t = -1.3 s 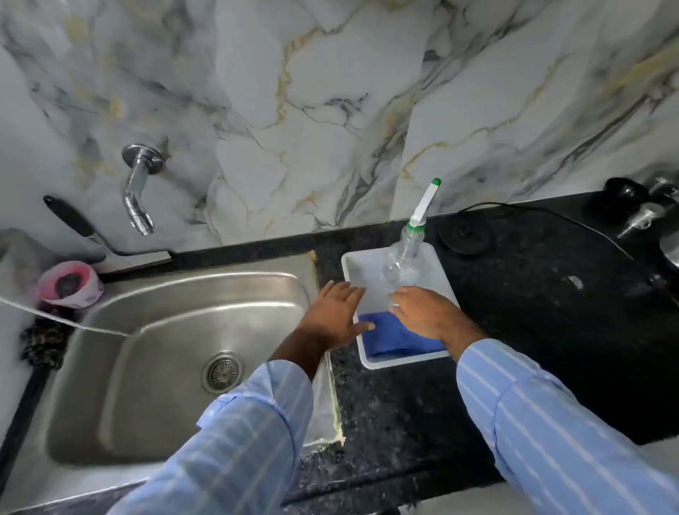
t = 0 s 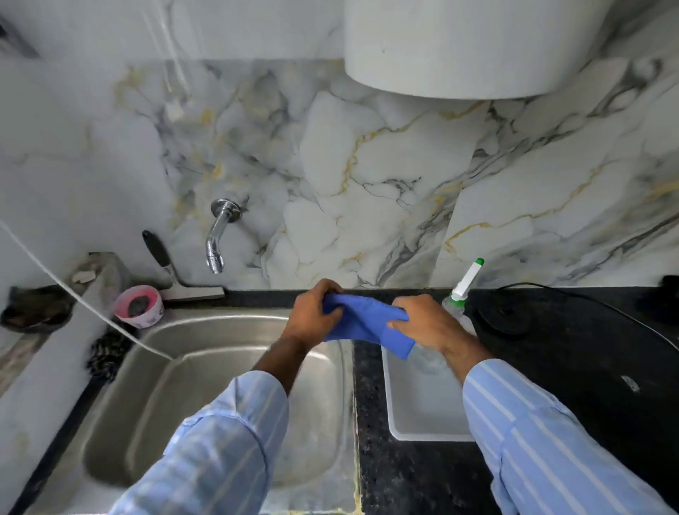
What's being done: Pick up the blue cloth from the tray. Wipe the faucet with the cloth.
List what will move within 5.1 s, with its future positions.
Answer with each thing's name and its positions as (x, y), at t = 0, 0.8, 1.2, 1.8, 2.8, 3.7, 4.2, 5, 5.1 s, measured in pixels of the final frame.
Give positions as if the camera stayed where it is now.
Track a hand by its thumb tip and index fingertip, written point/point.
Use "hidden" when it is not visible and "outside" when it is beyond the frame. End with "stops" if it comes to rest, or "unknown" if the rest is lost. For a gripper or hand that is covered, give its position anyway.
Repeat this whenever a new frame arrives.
blue cloth: (367, 322) (210, 206) (223, 210) (236, 216) (217, 206) (236, 214) (228, 221) (221, 257) (217, 261)
left hand: (331, 308)/(336, 295) (184, 202)/(167, 187) (214, 206)/(193, 203) (237, 219)/(235, 221) (223, 211)/(232, 215) (229, 213)/(227, 215) (224, 234)/(216, 229) (221, 267)/(205, 248) (218, 271)/(209, 247)
right hand: (390, 320)/(404, 320) (246, 199)/(258, 199) (249, 197)/(266, 190) (223, 104)/(214, 56) stops

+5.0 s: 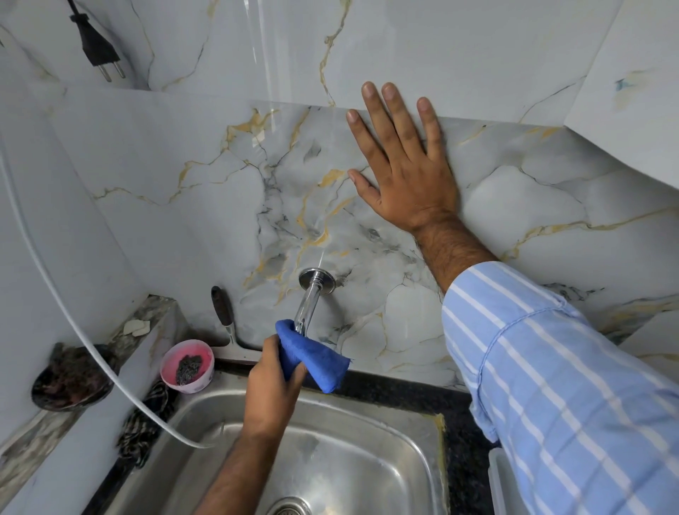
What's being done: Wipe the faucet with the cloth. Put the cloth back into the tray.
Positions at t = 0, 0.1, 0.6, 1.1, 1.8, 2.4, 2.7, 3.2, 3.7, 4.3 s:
blue cloth: (311, 358) (306, 365) (313, 350) (315, 322) (331, 298) (314, 371) (303, 404) (299, 397) (343, 425) outside
left hand: (305, 363)/(289, 334) (300, 369)/(295, 336) (316, 353)/(301, 343) (316, 325)/(300, 324) (324, 312)/(314, 305) (313, 369)/(310, 367) (304, 397)/(300, 391) (302, 384)/(278, 344) (334, 440)/(293, 409) (458, 514)/(428, 491)
right hand: (358, 164)/(365, 105) (357, 164)/(363, 106) (358, 163)/(365, 105) (357, 165)/(363, 105) (357, 164)/(364, 106) (357, 163)/(363, 105) (356, 164)/(361, 105) (284, 358)/(298, 336) (366, 374)/(374, 374) outside/(544, 498)

